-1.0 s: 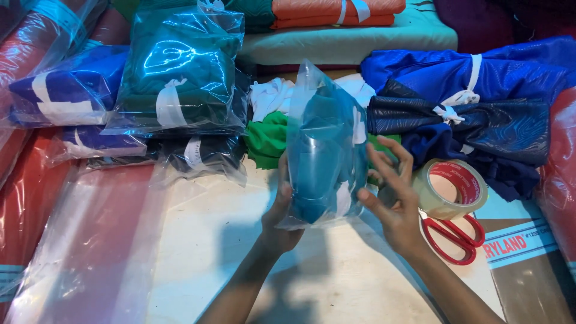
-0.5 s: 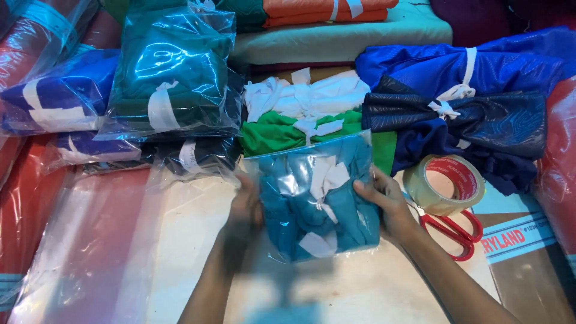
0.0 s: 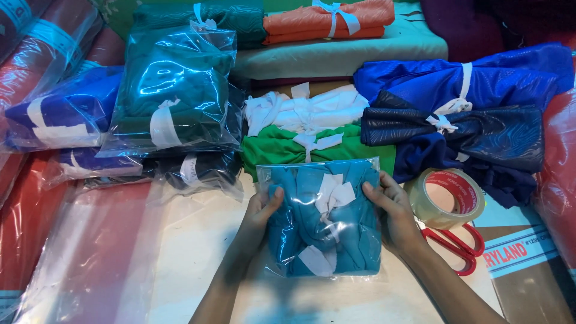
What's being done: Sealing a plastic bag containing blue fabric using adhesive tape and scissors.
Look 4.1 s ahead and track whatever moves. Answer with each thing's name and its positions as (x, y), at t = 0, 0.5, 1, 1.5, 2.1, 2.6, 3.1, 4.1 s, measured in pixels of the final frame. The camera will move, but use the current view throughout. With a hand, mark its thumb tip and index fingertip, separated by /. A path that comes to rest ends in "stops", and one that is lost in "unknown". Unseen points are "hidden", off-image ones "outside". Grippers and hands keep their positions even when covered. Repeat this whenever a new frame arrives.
clear plastic bag of teal-blue fabric: (321, 219) (327, 211) (321, 192) (337, 180) (342, 176) (337, 181) (339, 179) (321, 189)
left hand: (282, 181)/(291, 191) (273, 187)/(282, 181) (284, 201)/(276, 164) (297, 219)/(295, 221) (287, 206)/(284, 211) (289, 208)/(282, 210) (286, 200)/(276, 197) (290, 201)/(284, 174)
right hand: (365, 182)/(361, 175) (359, 194)/(364, 165) (355, 211)/(358, 168) (364, 196)/(376, 159) (372, 191)/(385, 156) (361, 195)/(375, 158) (365, 192)/(378, 158) (352, 206)/(359, 163)

